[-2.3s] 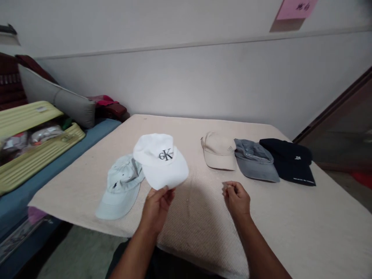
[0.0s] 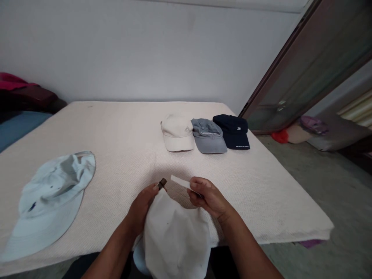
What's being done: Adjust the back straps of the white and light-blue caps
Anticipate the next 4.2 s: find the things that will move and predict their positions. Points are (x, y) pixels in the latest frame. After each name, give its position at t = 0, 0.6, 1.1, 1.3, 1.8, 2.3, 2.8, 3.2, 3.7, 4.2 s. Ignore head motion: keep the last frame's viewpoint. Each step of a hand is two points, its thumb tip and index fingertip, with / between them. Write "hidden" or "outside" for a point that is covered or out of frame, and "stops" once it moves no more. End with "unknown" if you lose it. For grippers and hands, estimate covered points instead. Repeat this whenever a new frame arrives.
white CK cap: (176, 236) (176, 241) (178, 246) (177, 245) (178, 248) (178, 248) (179, 249) (178, 249) stops
right hand: (191, 183)/(194, 190) (185, 192)/(189, 199) (185, 197)/(186, 202) (186, 198)/(190, 202) (183, 198)/(183, 204) (182, 199)/(183, 206) (182, 199)/(183, 204) (179, 198)/(182, 204) (180, 203)/(184, 209) (181, 204)/(185, 207)

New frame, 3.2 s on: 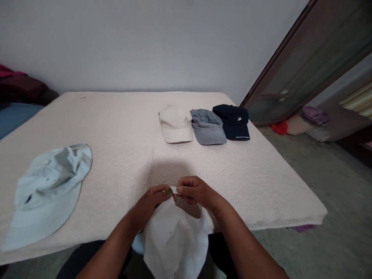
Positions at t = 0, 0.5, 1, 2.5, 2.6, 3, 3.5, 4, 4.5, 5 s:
white CK cap: (176, 237) (175, 239) (175, 240) (177, 241) (176, 241) (177, 241) (176, 241) (177, 241) (176, 245) (174, 245)
right hand: (177, 189)/(180, 194) (178, 193)/(182, 199) (179, 194)/(183, 197) (180, 190)/(182, 190) (179, 190)/(181, 190) (178, 189)/(181, 191) (179, 189)/(182, 191) (178, 191)/(181, 192) (178, 196)/(180, 196) (174, 193)/(169, 191)

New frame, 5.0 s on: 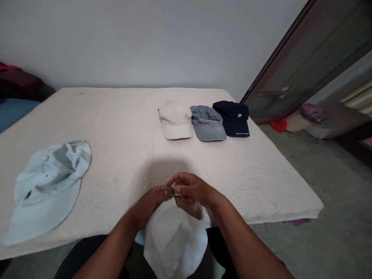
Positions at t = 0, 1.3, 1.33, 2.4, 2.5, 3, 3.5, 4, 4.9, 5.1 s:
white CK cap: (175, 238) (176, 243) (175, 244) (183, 252) (183, 253) (183, 252) (183, 253) (179, 254) (181, 251) (181, 250)
left hand: (173, 191)/(179, 195) (174, 198)/(179, 200) (174, 200)/(179, 202) (181, 206)/(184, 211) (182, 208)/(184, 214) (181, 206)/(184, 209) (183, 210)/(185, 212) (180, 211)/(184, 209) (177, 206)/(177, 209) (176, 204)/(177, 209)
right hand: (175, 188)/(170, 186) (177, 193)/(172, 188) (177, 194)/(172, 189) (191, 204)/(185, 198) (190, 205)/(184, 198) (187, 201)/(184, 196) (187, 204)/(182, 198) (181, 206)/(175, 201) (186, 201)/(190, 204) (183, 201)/(187, 204)

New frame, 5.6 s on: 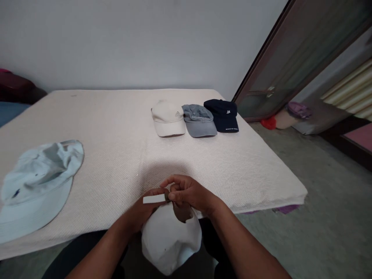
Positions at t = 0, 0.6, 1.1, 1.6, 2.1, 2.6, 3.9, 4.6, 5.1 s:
white CK cap: (170, 236) (169, 236) (173, 236) (170, 236) (171, 238) (170, 236) (240, 156) (250, 159) (250, 159)
left hand: (171, 198)/(173, 200) (165, 190)/(171, 200) (168, 188)/(173, 198) (166, 213)/(175, 200) (167, 205)/(176, 204) (175, 201)/(178, 204) (170, 172)/(173, 167) (161, 171)/(162, 168) (49, 180)/(40, 176)
right hand: (169, 196)/(163, 189) (170, 196)/(166, 192) (175, 195)/(169, 190) (173, 198)/(170, 193) (175, 201)/(173, 197) (173, 201)/(172, 196) (278, 164)/(274, 158) (232, 167)/(227, 164) (158, 190)/(153, 193)

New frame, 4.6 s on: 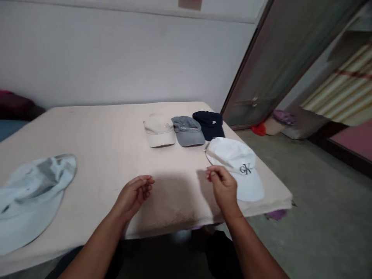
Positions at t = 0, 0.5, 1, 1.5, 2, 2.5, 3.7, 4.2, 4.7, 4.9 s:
light-blue polo cap: (32, 197) (32, 197) (60, 199) (84, 202) (103, 206) (137, 215) (154, 231) (152, 232) (151, 234) (150, 236)
left hand: (148, 181)/(149, 178) (38, 193)/(30, 190) unknown
right hand: (213, 174)/(209, 171) (145, 200)/(140, 203) (135, 198)/(132, 201) (134, 197)/(131, 201) (140, 174)/(133, 182) (150, 179)/(145, 173) (183, 167)/(181, 164) (165, 176)/(162, 186) (159, 191)/(160, 199) (160, 191)/(161, 201)

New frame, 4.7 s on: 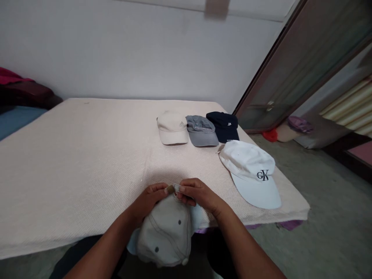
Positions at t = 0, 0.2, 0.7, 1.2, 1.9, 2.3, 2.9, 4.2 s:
left hand: (171, 189)/(174, 193) (171, 191)/(174, 194) (173, 195)/(175, 200) (174, 195)/(175, 200) (175, 196)/(174, 202) (175, 197)/(174, 202) (175, 195)/(176, 200) (174, 196)/(179, 199)
right hand: (179, 188)/(179, 197) (180, 189)/(181, 199) (179, 195)/(181, 204) (178, 194)/(180, 202) (177, 195)/(180, 202) (176, 197)/(180, 203) (175, 191)/(180, 200) (176, 193)/(172, 189)

